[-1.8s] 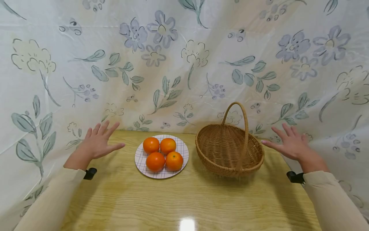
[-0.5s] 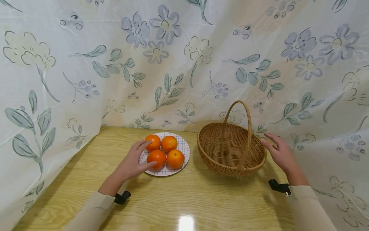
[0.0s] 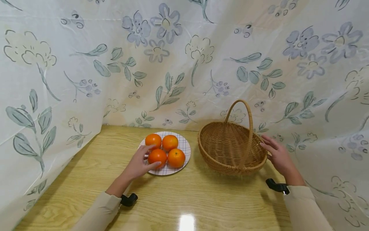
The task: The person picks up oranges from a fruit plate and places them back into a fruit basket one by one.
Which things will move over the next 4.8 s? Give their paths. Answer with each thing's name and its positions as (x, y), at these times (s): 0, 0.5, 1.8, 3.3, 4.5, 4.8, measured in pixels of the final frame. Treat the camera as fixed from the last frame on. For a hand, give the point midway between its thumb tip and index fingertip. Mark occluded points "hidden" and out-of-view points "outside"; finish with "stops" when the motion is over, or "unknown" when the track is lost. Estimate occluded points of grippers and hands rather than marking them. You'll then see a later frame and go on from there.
orange: (157, 158) (158, 158) (157, 153) (176, 137) (200, 128) (209, 127)
left hand: (159, 155) (160, 158) (159, 153) (179, 136) (203, 127) (212, 125)

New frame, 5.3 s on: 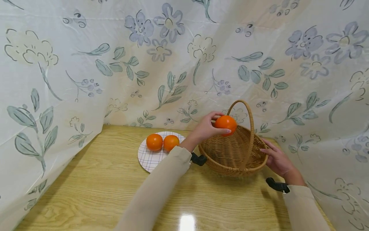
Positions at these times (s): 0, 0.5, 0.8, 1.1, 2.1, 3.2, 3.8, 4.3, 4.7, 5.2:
orange: (225, 125) (231, 126) (234, 126) (234, 130) (235, 143) (224, 158) stops
left hand: (229, 123) (236, 124) (238, 125) (238, 130) (239, 141) (238, 136) (216, 135) (198, 134) (179, 135) (160, 134)

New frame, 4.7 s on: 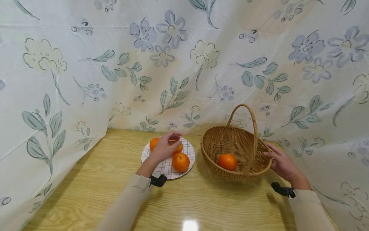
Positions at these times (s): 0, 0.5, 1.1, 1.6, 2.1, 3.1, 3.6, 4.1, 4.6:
orange: (156, 145) (156, 145) (156, 145) (158, 146) (158, 146) (155, 148) (157, 147) (160, 144) (168, 142)
left hand: (183, 139) (164, 137) (161, 142) (161, 145) (161, 145) (158, 147) (160, 146) (164, 143) (172, 140)

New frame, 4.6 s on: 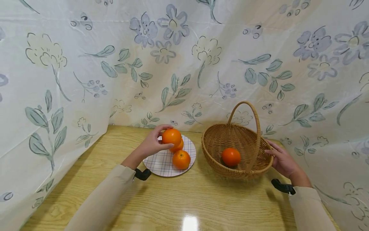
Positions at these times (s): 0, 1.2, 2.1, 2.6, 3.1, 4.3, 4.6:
orange: (171, 138) (194, 136) (215, 130) (224, 128) (226, 131) (230, 138) (228, 142)
left hand: (174, 136) (198, 134) (219, 127) (228, 124) (230, 127) (235, 137) (233, 139)

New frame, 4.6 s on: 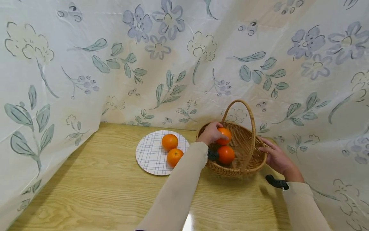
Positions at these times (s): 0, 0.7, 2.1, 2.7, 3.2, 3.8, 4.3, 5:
orange: (223, 136) (233, 152) stops
left hand: (228, 134) (231, 129) (182, 123) (172, 130) (170, 137) (171, 141) stops

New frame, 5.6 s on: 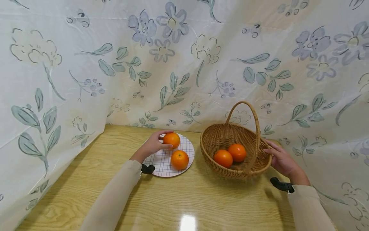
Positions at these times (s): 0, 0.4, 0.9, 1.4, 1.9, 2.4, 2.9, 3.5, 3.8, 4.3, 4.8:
orange: (171, 141) (170, 141) (170, 142) (177, 138) (187, 136) (195, 133) (202, 130) (210, 127) (215, 126) (222, 125) (224, 130)
left hand: (174, 139) (172, 140) (172, 139) (179, 136) (190, 132) (197, 129) (204, 126) (213, 123) (218, 121) (225, 121) (229, 127)

